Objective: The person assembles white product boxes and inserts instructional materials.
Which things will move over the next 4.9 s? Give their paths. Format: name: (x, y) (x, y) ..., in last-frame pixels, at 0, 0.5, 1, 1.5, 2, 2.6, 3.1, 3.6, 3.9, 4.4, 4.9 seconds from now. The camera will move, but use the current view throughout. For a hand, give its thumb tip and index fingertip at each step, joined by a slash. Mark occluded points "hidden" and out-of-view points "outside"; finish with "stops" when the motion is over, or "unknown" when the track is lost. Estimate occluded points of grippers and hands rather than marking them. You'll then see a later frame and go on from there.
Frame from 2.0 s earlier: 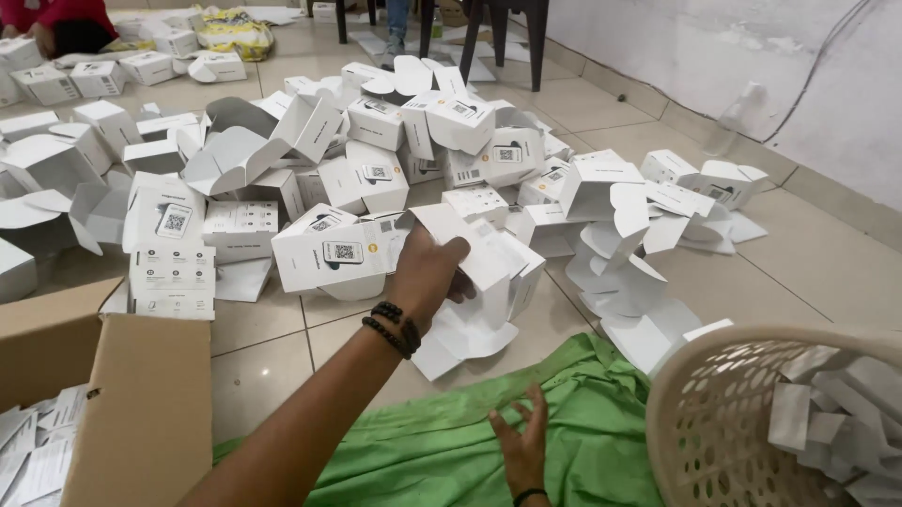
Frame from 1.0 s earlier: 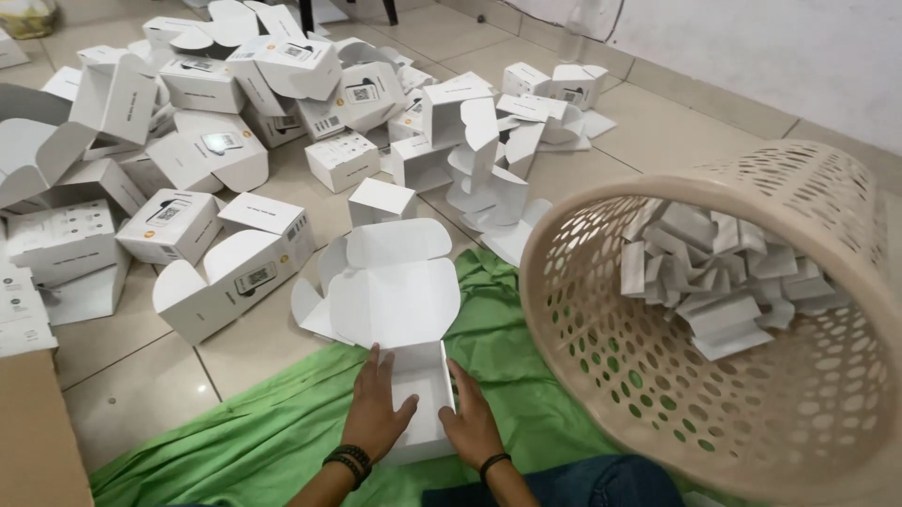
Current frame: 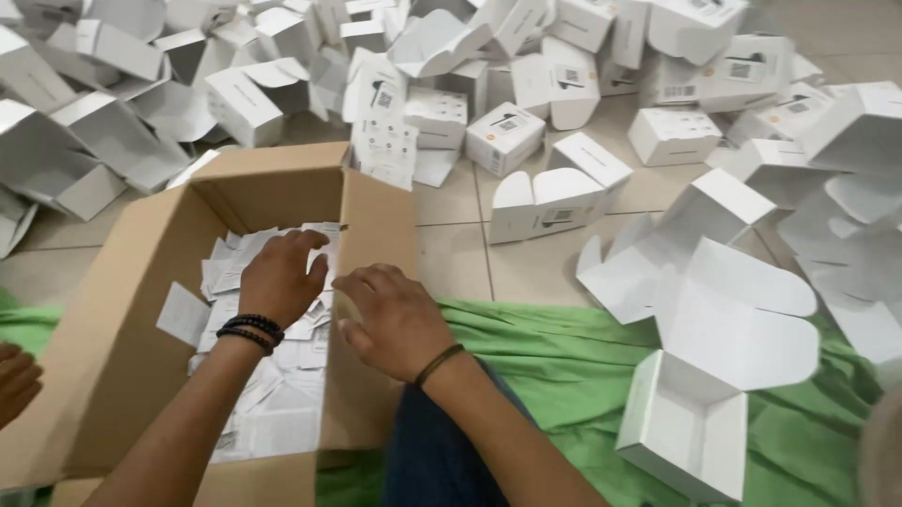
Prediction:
bunch of QR code leaflets: hidden hidden (270, 330) (320, 305) (340, 277) (336, 288) (300, 319) (344, 297) stops
single QR code leaflet: hidden hidden hidden hidden hidden hidden hidden (296, 378) (288, 393) (283, 363) (284, 303)
left hand: (323, 258)/(325, 240) (238, 359)/(249, 351) (262, 334)/(258, 330) (305, 372)/(306, 358) (261, 322)/(276, 320) (209, 296)/(223, 284) (250, 281)/(252, 272) (281, 352)/(281, 356) (288, 383)/(287, 361) (297, 342)/(302, 349) (267, 384)/(257, 373)
right hand: (347, 326)/(341, 284) (324, 354)/(315, 324) (310, 346)/(310, 309) (327, 292)/(330, 287) (352, 265)/(354, 261) (340, 270)/(340, 266) (307, 301)/(303, 289) (339, 272)/(337, 261) stops

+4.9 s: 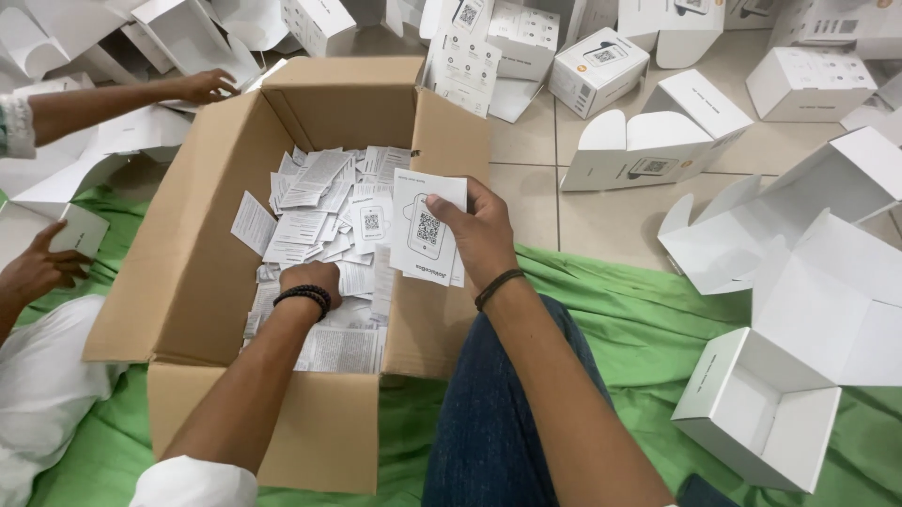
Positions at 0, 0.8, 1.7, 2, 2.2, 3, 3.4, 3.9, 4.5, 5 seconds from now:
bunch of QR code leaflets: (427, 227) (886, 431) (857, 431) (857, 431) (857, 431) hidden hidden hidden hidden hidden
folded white cardboard insert: hidden hidden outside outside outside (804, 398) (803, 413) (814, 380) stops
left hand: (336, 302)/(326, 290) (894, 384)/(881, 369) outside outside outside (773, 363)/(759, 354) (816, 365)/(806, 346) outside outside outside
right hand: (431, 200)/(428, 189) outside outside outside outside (849, 390)/(859, 361) (842, 397)/(867, 374) outside outside outside

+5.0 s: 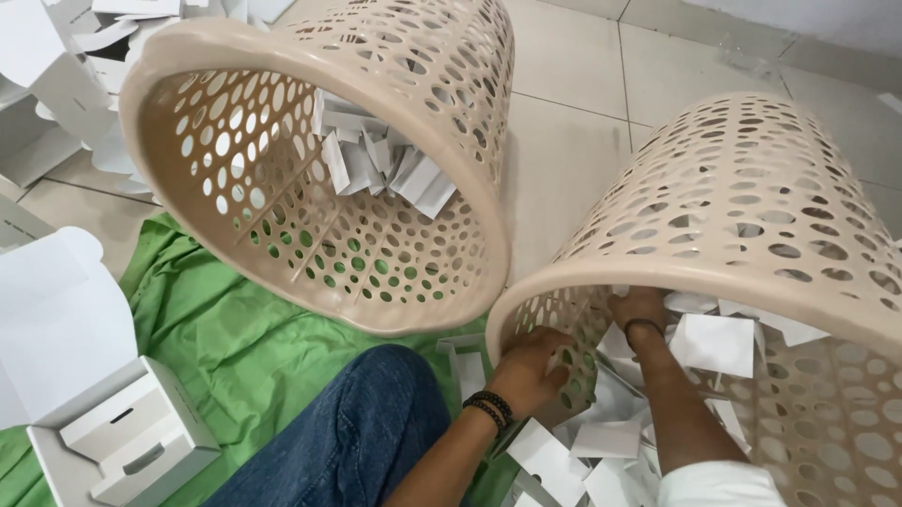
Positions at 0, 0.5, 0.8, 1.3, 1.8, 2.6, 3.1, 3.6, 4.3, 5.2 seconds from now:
white product box with hinged lid: (92, 387) (92, 387) (92, 387) (92, 387) (92, 387) (92, 387) (98, 397) (107, 398) (116, 397) (97, 415)
white cardboard cover insert with finger hole: hidden (737, 423) (552, 449) (59, 448) (118, 456) (132, 453) (120, 447) (122, 455) (141, 445) (128, 452)
left hand: (564, 374)/(570, 344) (571, 399)/(571, 340) outside/(436, 344) outside outside/(66, 433) (106, 489)/(69, 436) (89, 480)/(78, 444) (113, 496)/(59, 433) (141, 494)/(73, 434) (138, 487)/(75, 452)
right hand: (609, 297)/(635, 273) (761, 432)/(760, 427) (637, 475)/(641, 487) (210, 367)/(197, 342) (202, 429)/(156, 385) (193, 433)/(168, 368) (185, 435)/(163, 366) (194, 453)/(153, 394) (212, 446)/(178, 402) (212, 432)/(161, 428)

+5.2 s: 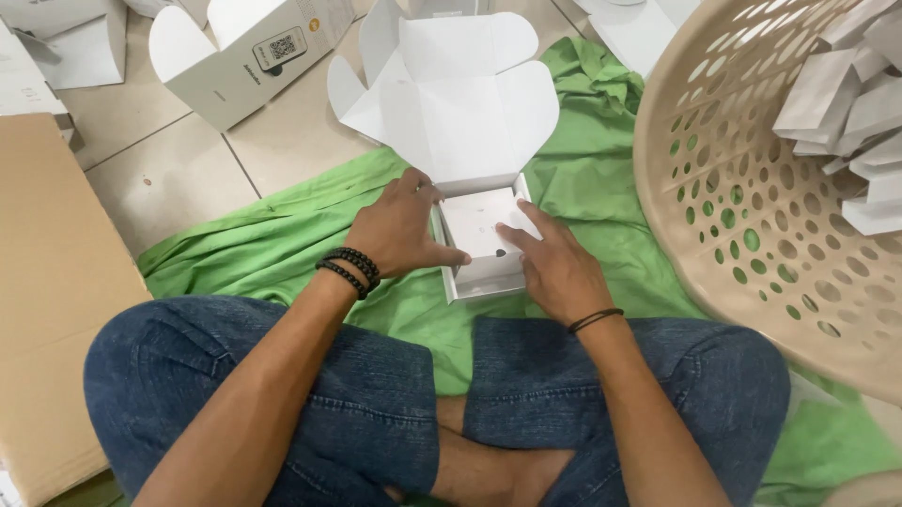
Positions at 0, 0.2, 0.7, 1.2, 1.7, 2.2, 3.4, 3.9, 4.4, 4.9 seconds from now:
white product box with hinged lid: (476, 183) (486, 179) (503, 189) (492, 194) (476, 194) (492, 186) (483, 185) (479, 229) (281, 273) hidden
left hand: (462, 262)/(430, 198) (470, 254)/(440, 183) (474, 255)/(452, 181) (452, 270)/(431, 209) (458, 278)/(424, 224) (438, 247)/(441, 191) (409, 88)/(429, 131) (459, 192)/(423, 164) (344, 182)/(364, 123) outside
right hand: (528, 262)/(500, 228) (527, 258)/(504, 223) (528, 261)/(504, 222) (526, 264)/(497, 237) (524, 263)/(489, 244) (522, 269)/(499, 247) (596, 150)/(550, 154) (518, 203)/(537, 182) (600, 149)/(562, 168) (612, 159)/(574, 175)

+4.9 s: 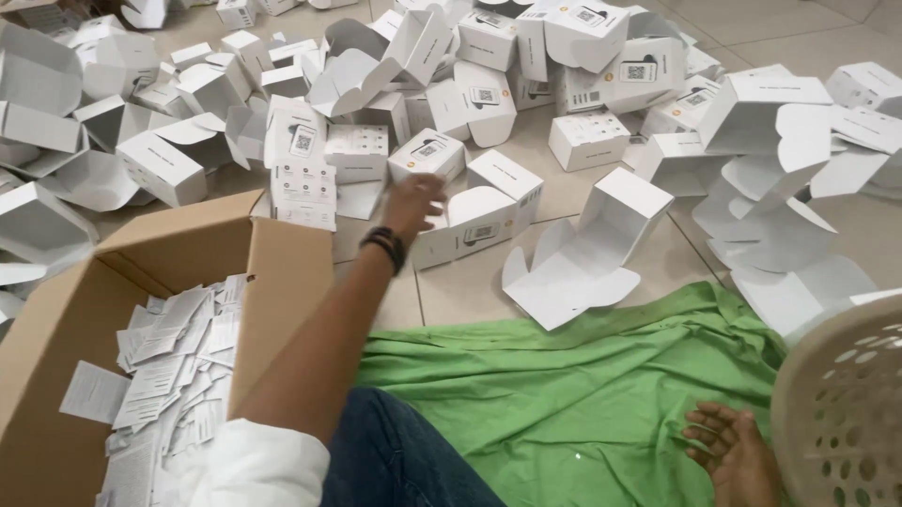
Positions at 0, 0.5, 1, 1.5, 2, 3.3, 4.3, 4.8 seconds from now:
white product box with hinged lid: (592, 251) (592, 251) (600, 249) (592, 258) (680, 244) (600, 430) stops
bunch of QR code leaflets: hidden hidden hidden hidden hidden hidden (204, 414) (234, 329)
left hand: (437, 181)/(442, 182) (798, 382)/(779, 359) (589, 313)/(581, 316) (615, 345)/(618, 328) (631, 235)/(652, 229) (230, 335)/(240, 332) (195, 396)/(193, 395) (205, 394)/(195, 387)
right hand: (750, 408)/(705, 408) (868, 443)/(845, 438) (812, 429)/(795, 419) (776, 445)/(769, 437) (776, 449)/(769, 438) (275, 385)/(277, 363) (193, 392)/(201, 375) (227, 342)/(230, 334)

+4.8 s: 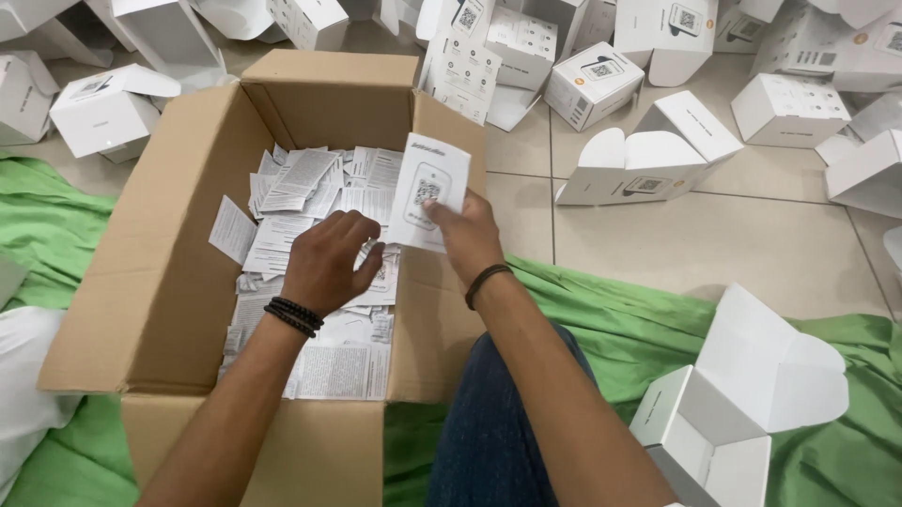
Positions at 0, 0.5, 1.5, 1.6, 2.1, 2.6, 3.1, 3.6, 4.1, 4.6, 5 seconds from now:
bunch of QR code leaflets: (428, 193) (433, 192) (426, 198) (427, 200) (405, 228) (404, 216) (426, 204) (426, 206) (402, 236) (409, 223) (418, 211)
single QR code leaflet: hidden hidden hidden hidden hidden hidden hidden (343, 240) (345, 208) (391, 168) (328, 194)
left hand: (382, 249)/(375, 240) (355, 351)/(355, 333) (321, 208)/(319, 197) (321, 210)/(320, 202) (318, 231)/(309, 226) (343, 243)/(342, 239) (361, 259)/(349, 260) (316, 216)/(316, 206) (319, 198)/(312, 186) (383, 229)/(388, 210) (294, 201)/(296, 189)
right hand: (423, 204)/(419, 196) (431, 202)/(427, 193) (429, 204)/(423, 197) (428, 206)/(423, 198) (409, 230)/(402, 221) (409, 225)/(407, 206) (431, 197)/(423, 193) (432, 196)/(429, 191) (407, 225)/(418, 208) (393, 223)/(397, 202) (413, 217)/(411, 189)

